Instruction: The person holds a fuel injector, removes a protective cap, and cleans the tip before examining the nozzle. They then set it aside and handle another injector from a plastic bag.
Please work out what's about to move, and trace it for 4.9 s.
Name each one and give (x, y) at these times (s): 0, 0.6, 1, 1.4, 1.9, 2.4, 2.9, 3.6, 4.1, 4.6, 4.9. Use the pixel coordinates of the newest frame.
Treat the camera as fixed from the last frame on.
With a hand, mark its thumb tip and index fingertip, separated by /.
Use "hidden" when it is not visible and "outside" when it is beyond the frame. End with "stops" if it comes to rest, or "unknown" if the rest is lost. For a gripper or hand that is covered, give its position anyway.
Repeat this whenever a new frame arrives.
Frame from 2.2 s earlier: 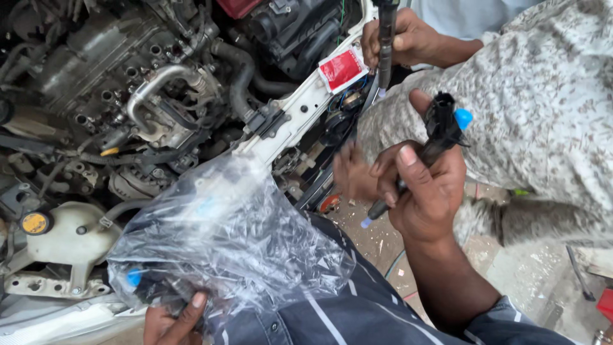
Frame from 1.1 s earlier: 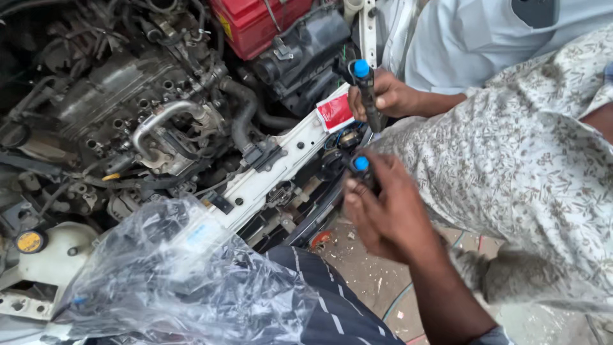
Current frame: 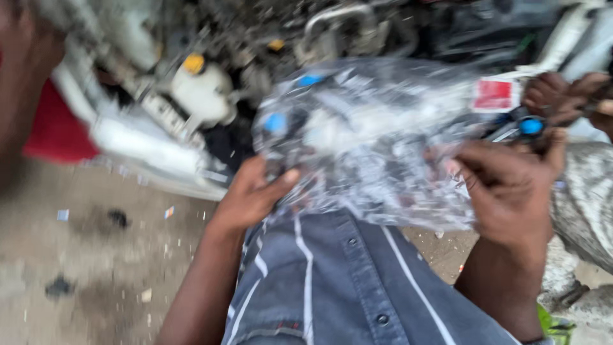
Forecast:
fuel injector with blue cap: hidden (355, 156) (377, 165) (384, 178) (532, 165) (490, 180) (487, 177) hidden hidden hidden hidden
fuel injector with blue cap: (278, 158) (303, 187) (293, 175) (231, 147) (199, 167) (258, 162) (255, 162) (263, 147) (266, 167) stops
clear plastic bag: (374, 139) (370, 188) (368, 187) (338, 150) (262, 133) (335, 156) (327, 154) (343, 141) (362, 160) (371, 185) (368, 166)
left hand: (295, 173)/(302, 161) (307, 205)/(313, 191) (304, 187)/(310, 188) (256, 155)/(268, 154) (218, 154)/(226, 156) (280, 161)/(286, 154) (276, 164)/(282, 156) (269, 156)/(273, 144) (253, 156)/(286, 154) (257, 162)/(284, 164) (254, 166)/(281, 164)
right hand: (459, 170)/(458, 157) (368, 172)/(365, 160) (390, 138)/(379, 139) (379, 189)/(385, 166) (554, 180)/(583, 108) (526, 198)/(486, 141) (521, 193)/(487, 124) (519, 108)/(504, 93) (514, 114)/(492, 100) (535, 105)/(538, 85) (482, 191)/(464, 169)

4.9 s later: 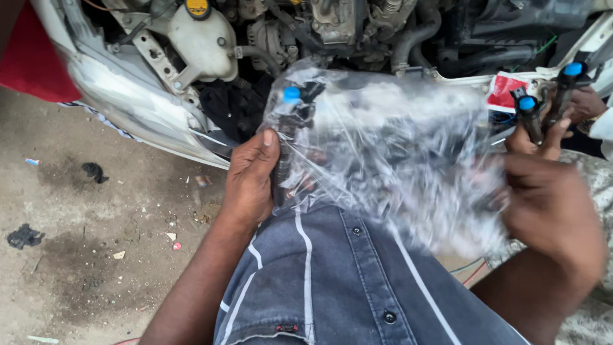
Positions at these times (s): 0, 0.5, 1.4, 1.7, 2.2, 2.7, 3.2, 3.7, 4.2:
fuel injector with blue cap: (284, 144) (328, 147) (407, 153) (385, 159) (407, 174) (433, 157) (410, 148) (435, 149) (430, 143)
clear plastic bag: (388, 153) (434, 167) (364, 142) (252, 164) (202, 166) (121, 244) (204, 256) (203, 240) (142, 211)
small lavender nozzle cap: hidden hidden hidden (298, 185) (321, 233) (413, 238) (381, 222) hidden hidden
left hand: (268, 136)/(298, 138) (310, 146)/(329, 148) (252, 120)/(253, 113) (267, 126)/(264, 121) (193, 147)/(187, 154) (127, 277)/(115, 284) (187, 249)/(172, 242) (188, 240)/(181, 232) (134, 236)/(119, 238)
right hand: (497, 194)/(483, 170) (481, 126)/(456, 111) (396, 151)/(418, 120) (419, 164)/(436, 122) (490, 145)/(465, 111) (471, 104)/(434, 98) (438, 139)/(444, 73) (422, 171)/(489, 103) (412, 162)/(486, 106)

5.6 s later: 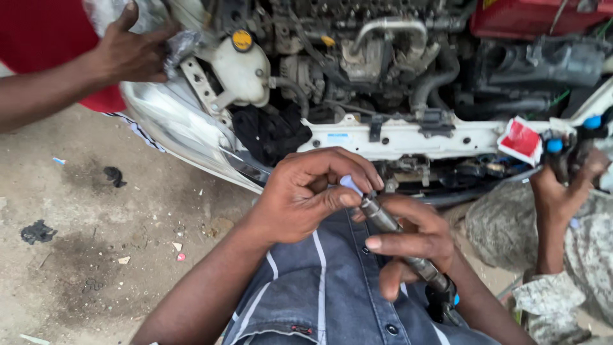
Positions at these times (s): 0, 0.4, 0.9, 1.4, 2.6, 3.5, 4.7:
fuel injector with blue cap: (407, 247) (414, 224) (436, 180) (413, 190) (408, 184) (434, 181) (323, 162)
small lavender nozzle cap: (349, 183) (214, 86) hidden hidden (223, 16) hidden hidden
left hand: (347, 197)/(358, 186) (197, 68)/(217, 69) (233, 221)/(229, 222) (250, 241)/(257, 237) (224, 18)/(221, 22) (323, 93)/(335, 80) (334, 184)/(331, 152)
right hand: (389, 301)/(372, 243) (394, 235)/(392, 212) (477, 200)/(426, 198) (424, 195)/(392, 196) (412, 178)/(391, 183) (417, 146)/(393, 160) (501, 162)/(487, 161)

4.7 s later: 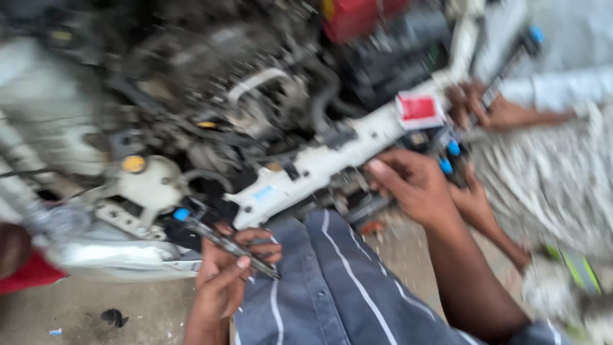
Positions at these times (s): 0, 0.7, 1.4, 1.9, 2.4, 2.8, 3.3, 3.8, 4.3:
fuel injector with blue cap: (225, 241) (192, 305) (198, 290) (194, 282) (223, 234) (231, 241) (253, 242) (256, 246) (255, 241)
red and white grease pouch: (419, 109) (419, 109) (417, 106) (394, 97) (282, 222) (287, 232) (299, 240) stops
small white screw cap: hidden hidden hidden hidden (273, 197) (271, 209) (284, 218) (281, 226) (283, 221)
left hand: (244, 257)/(231, 227) (197, 301)/(233, 298) (205, 276)/(234, 273) (193, 261)/(226, 260) (250, 235)/(234, 225) (265, 250)/(255, 252) (277, 250)/(275, 248) stops
right hand: (375, 165)/(368, 166) (320, 204)/(318, 188) (374, 115)/(393, 92) (383, 124)/(386, 103) (272, 221)/(270, 186) (278, 206)/(275, 202) (278, 223)/(278, 213) (288, 234)/(275, 221) (283, 231)/(270, 220)

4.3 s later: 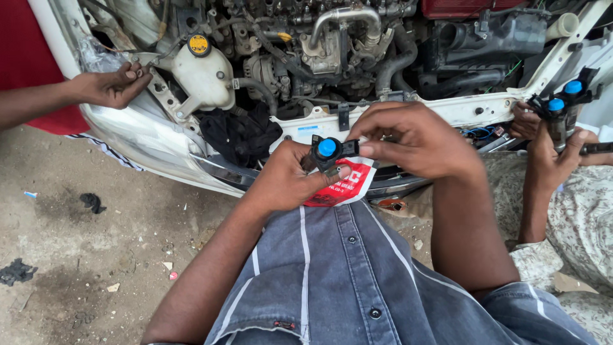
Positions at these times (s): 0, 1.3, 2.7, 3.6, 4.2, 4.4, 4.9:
fuel injector with blue cap: (323, 156) (313, 161) (277, 142) (245, 197) (196, 183) (202, 166) (251, 159)
red and white grease pouch: (342, 181) (339, 180) (397, 113) (429, 100) (407, 108) stops
small white screw cap: (365, 144) (398, 157) hidden hidden hidden (336, 145) (341, 153)
left hand: (345, 177)/(340, 175) (341, 179)/(333, 176) (296, 141)/(299, 127) (246, 186)/(256, 186) (170, 173)/(200, 173) (168, 165)/(201, 156) (248, 160)/(282, 168)
right hand: (361, 153)/(351, 139) (365, 170)/(359, 137) (415, 116)/(427, 104) (445, 111)/(459, 125) (379, 126)/(397, 111) (315, 155)/(333, 103) (306, 152)/(332, 107)

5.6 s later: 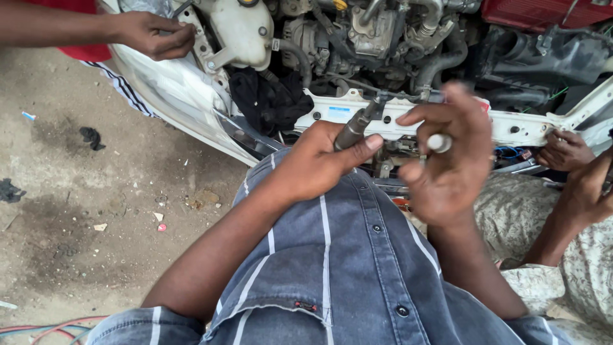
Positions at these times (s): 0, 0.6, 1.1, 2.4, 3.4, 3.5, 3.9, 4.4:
fuel injector with blue cap: (347, 136) (353, 138) (352, 133) (358, 125) (271, 155) (258, 166) (237, 165) (240, 155)
small white screw cap: (439, 143) hidden hidden hidden hidden hidden outside hidden
left hand: (380, 143)/(358, 167) (388, 142)/(379, 161) (377, 137)/(365, 145) (364, 135)/(379, 95) (288, 155)/(281, 128) (277, 167)/(266, 140) (255, 170)/(237, 144) (258, 161)/(242, 132)
right hand: (402, 167)/(446, 84) (389, 211)/(398, 104) (399, 193)/(396, 107) (419, 187)/(412, 107) (355, 100)/(366, 58) (311, 77)/(325, 27) outside (246, 33)/outside

